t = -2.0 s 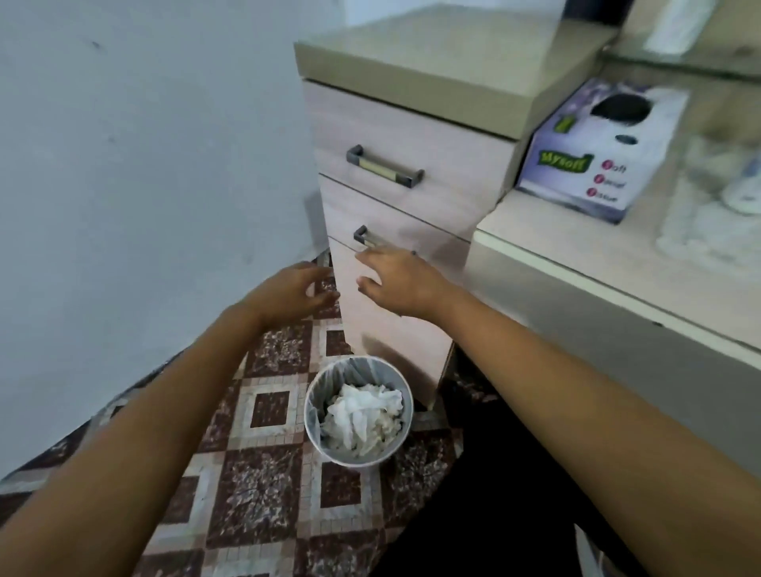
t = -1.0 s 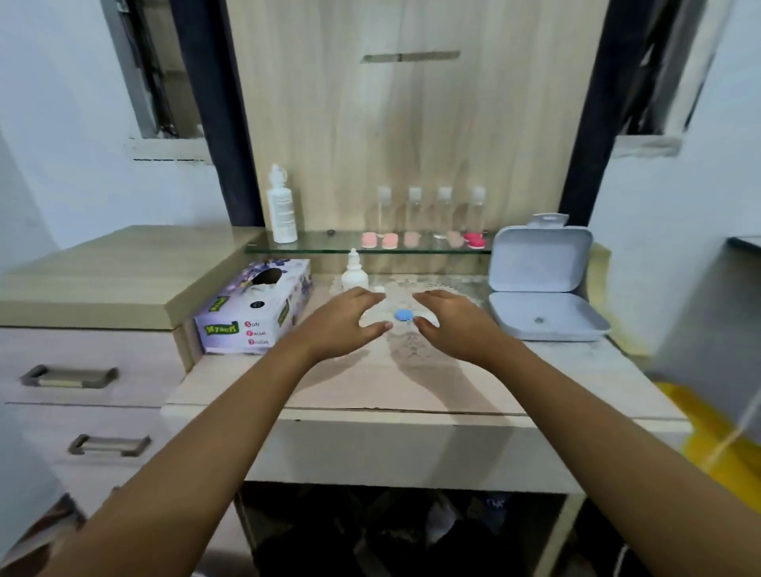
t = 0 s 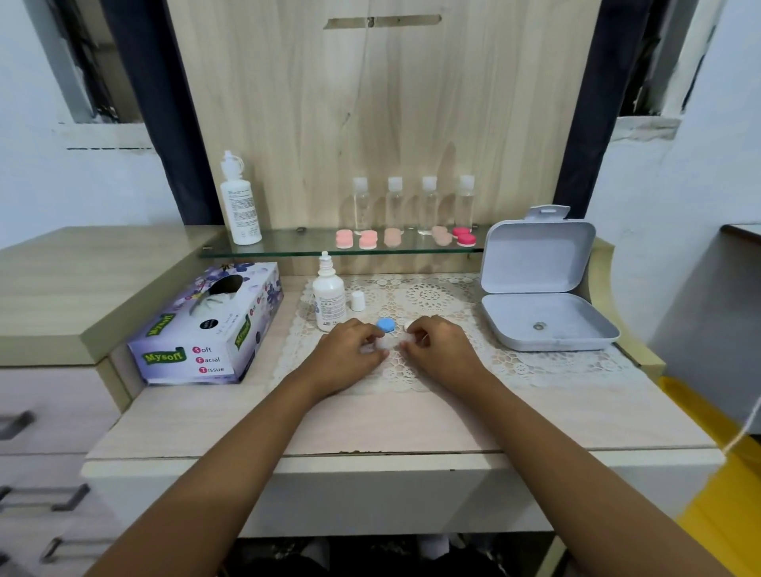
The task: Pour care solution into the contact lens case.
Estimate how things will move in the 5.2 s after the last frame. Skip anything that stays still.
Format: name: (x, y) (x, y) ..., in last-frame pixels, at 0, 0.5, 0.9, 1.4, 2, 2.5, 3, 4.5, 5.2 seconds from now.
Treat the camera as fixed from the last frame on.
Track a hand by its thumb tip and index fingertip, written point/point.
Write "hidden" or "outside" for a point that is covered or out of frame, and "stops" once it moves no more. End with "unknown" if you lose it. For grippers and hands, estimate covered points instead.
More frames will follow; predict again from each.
small white solution bottle: (329, 296) (329, 296) (329, 292) (339, 310) (348, 327) (352, 326) (355, 326) (377, 323) (378, 322)
left hand: (387, 346)/(385, 330) (356, 305)/(356, 294) (350, 294)/(324, 276) (347, 328)/(342, 288) (340, 340)/(352, 301) (333, 343)/(352, 309) (334, 340)/(353, 308) (355, 334)/(376, 307) (359, 333)/(379, 307)
right hand: (403, 342)/(408, 333) (401, 341)/(404, 333) (404, 339)/(405, 334) (405, 340)/(408, 339) (404, 341)/(408, 339) (403, 341)/(408, 339) (402, 342)/(408, 342) (397, 346)/(406, 344) (398, 347)/(416, 354)

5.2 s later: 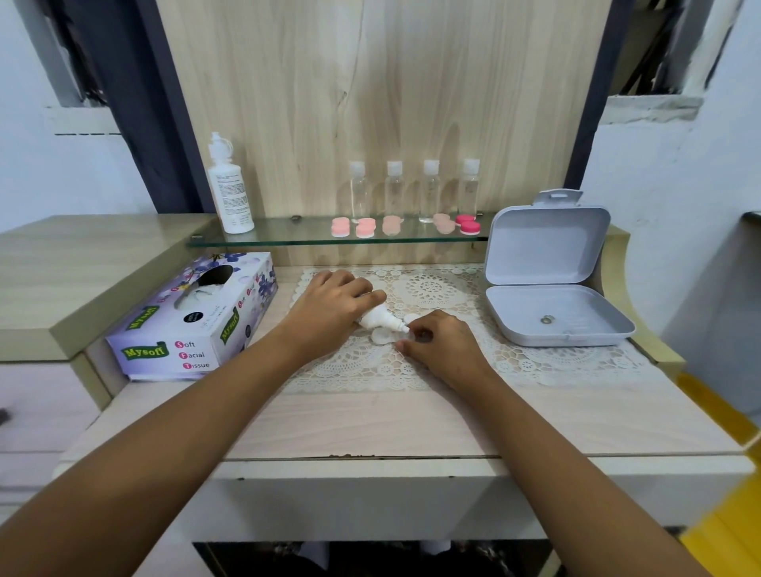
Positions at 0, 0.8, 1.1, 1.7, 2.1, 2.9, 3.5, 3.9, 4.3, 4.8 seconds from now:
small white solution bottle: (373, 315) (370, 306) (342, 279) (312, 281) (308, 286) stops
blue lens case cap: (383, 317) (383, 317) (383, 317) (383, 317) (383, 317) (385, 314) (381, 333) stops
left hand: (355, 326)/(376, 299) (356, 327)/(367, 288) (361, 295)/(345, 260) (343, 285)/(306, 268) (371, 270)/(361, 261) (390, 317)/(393, 309) (383, 340)/(387, 318) (389, 337)/(389, 320) (388, 337)/(388, 318) (393, 340)/(370, 338)
right hand: (396, 342)/(415, 349) (395, 339)/(408, 339) (396, 338)/(405, 333) (398, 338)/(413, 334) (397, 336)/(407, 331) (396, 339)/(404, 335) stops

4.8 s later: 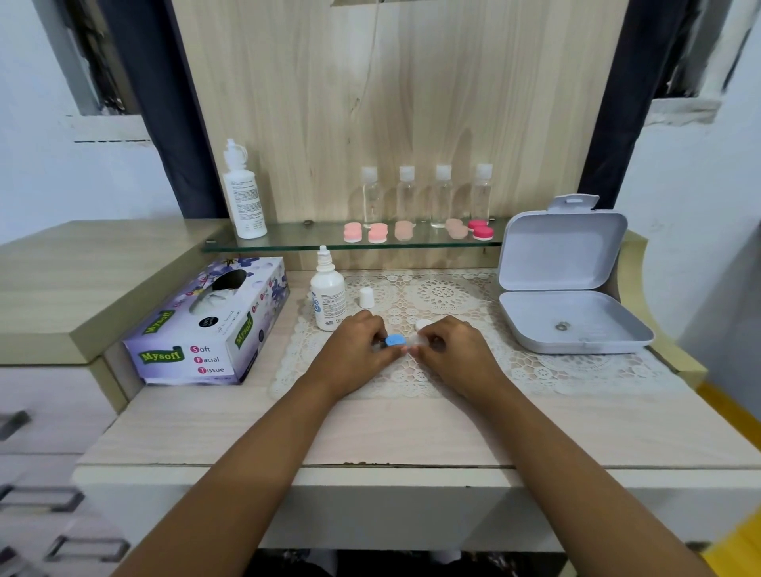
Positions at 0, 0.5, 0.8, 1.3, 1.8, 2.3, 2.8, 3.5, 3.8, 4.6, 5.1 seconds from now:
white lens case cap: (422, 324) (422, 324) (422, 324) (422, 324) (423, 324) (423, 327) (413, 338) (417, 338) stops
left hand: (406, 346)/(382, 344) (405, 347)/(394, 329) (404, 346)/(393, 330) (402, 348)/(397, 338) (401, 346)/(400, 334) stops
right hand: (412, 343)/(417, 346) (412, 343)/(416, 342) (410, 343)/(418, 344) (411, 343)/(418, 342) (436, 320)/(433, 311) (426, 329)/(417, 319) (418, 341)/(409, 329) (409, 342)/(414, 327) (420, 343)/(406, 327) (416, 343)/(411, 328) (407, 346)/(419, 332)

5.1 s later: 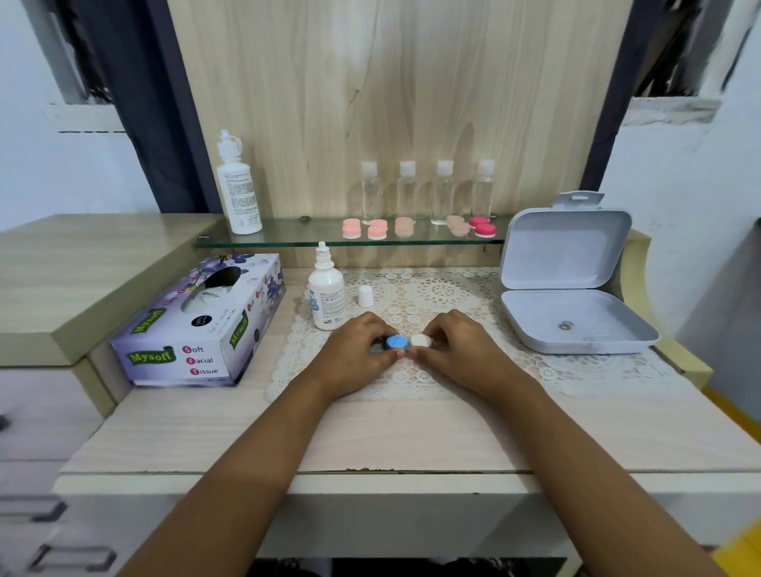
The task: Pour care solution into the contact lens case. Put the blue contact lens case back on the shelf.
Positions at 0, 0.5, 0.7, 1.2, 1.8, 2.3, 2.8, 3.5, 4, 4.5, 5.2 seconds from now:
blue contact lens case's clear base: (408, 346) (408, 347) (409, 346) (410, 345) (424, 320) (431, 223) stops
blue lens case cap: (397, 341) (397, 341) (397, 341) (396, 342) (414, 313) (425, 218) stops
white lens case cap: (420, 340) (418, 341) (420, 340) (420, 341) (435, 320) (435, 225) stops
beige contact lens case's clear base: (458, 227) (458, 227) (458, 227) (458, 227) (458, 227) hidden hidden (455, 222) (454, 224) (410, 339) (410, 347)
beige lens case cap: (455, 220) (455, 220) (455, 220) (455, 220) (455, 220) hidden hidden (452, 218) (445, 218) (399, 337) (398, 342)
beige lens case cap: (460, 227) (460, 227) (460, 227) (460, 227) (460, 227) hidden hidden (460, 225) (462, 228) (419, 337) (421, 343)
left hand: (404, 347)/(403, 334) (403, 348)/(402, 332) (404, 348)/(403, 334) (404, 347)/(402, 334) (406, 344)/(393, 308) (405, 342)/(397, 316) (404, 342)/(397, 316) (404, 342)/(398, 317) (403, 339)/(398, 317) (406, 336)/(399, 313) (411, 344)/(408, 338)
right hand: (408, 345)/(420, 331) (416, 338)/(411, 312) (410, 345)/(422, 333) (415, 342)/(414, 330) (428, 317)/(434, 318) (433, 220)/(449, 219) (429, 220)/(450, 227) (463, 221)/(472, 227) (465, 228)/(469, 219) (425, 341)/(415, 327) (411, 345)/(413, 336)

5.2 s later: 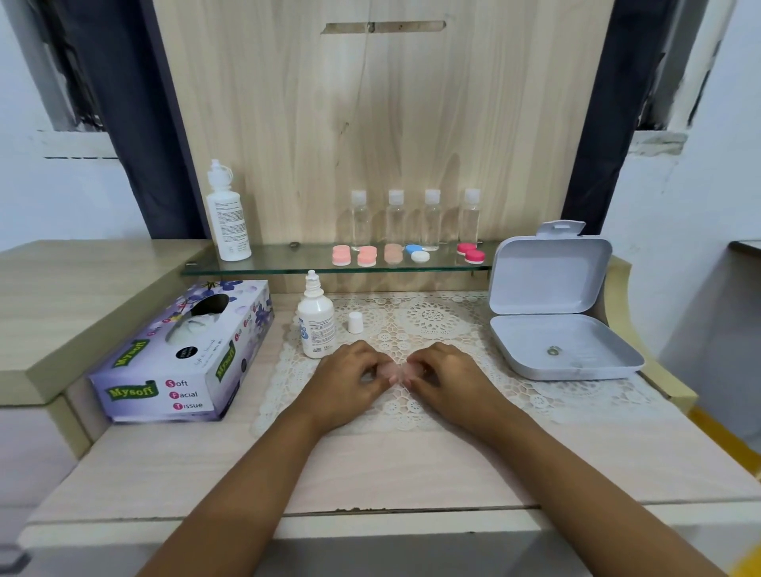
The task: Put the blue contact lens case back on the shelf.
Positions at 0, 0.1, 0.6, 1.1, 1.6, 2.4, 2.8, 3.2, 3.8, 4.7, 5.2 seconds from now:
beige lens case cap: (389, 370) (388, 370) (390, 372) (389, 371) (374, 351) (382, 351) stops
left hand: (401, 373)/(399, 365) (399, 373)/(398, 365) (389, 375)/(396, 355) (390, 381)/(401, 350) (380, 351)/(380, 328) (368, 348)/(381, 322) (394, 375)/(388, 364) stops
right hand: (402, 373)/(404, 364) (401, 374)/(404, 364) (404, 375)/(403, 366) (406, 374)/(404, 363) (406, 373)/(402, 360) (407, 372)/(402, 358) (405, 372)/(401, 355) (404, 375)/(407, 371) (410, 370)/(403, 351) (408, 372)/(401, 345) (408, 376)/(398, 336)

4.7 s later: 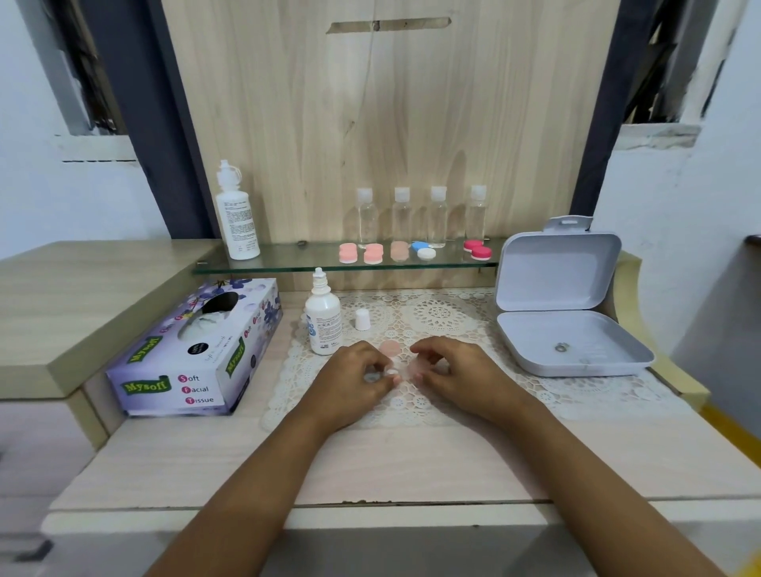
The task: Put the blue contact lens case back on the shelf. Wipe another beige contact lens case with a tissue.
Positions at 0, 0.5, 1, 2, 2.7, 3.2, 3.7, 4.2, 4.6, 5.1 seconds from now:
beige contact lens case's clear base: (403, 375) (402, 374) (405, 374) (404, 366) (551, 311) (544, 319) (488, 309) (407, 365) stops
beige lens case cap: (417, 368) (418, 368) (424, 346) (414, 346) stops
left hand: (400, 371)/(393, 364) (400, 370)/(393, 364) (399, 370)/(394, 364) (401, 371)/(388, 340) (400, 370)/(384, 346) (398, 370)/(382, 345) (398, 370)/(382, 345) (401, 368)/(386, 349) (391, 336)/(390, 335) (202, 275)/(212, 274)
right hand: (415, 368)/(407, 341) (414, 372)/(404, 333) (418, 345)/(423, 337) (416, 367)/(419, 351) (553, 318)/(559, 299) (618, 344)/(579, 339) (497, 323)/(504, 301) (415, 368)/(419, 359) stops

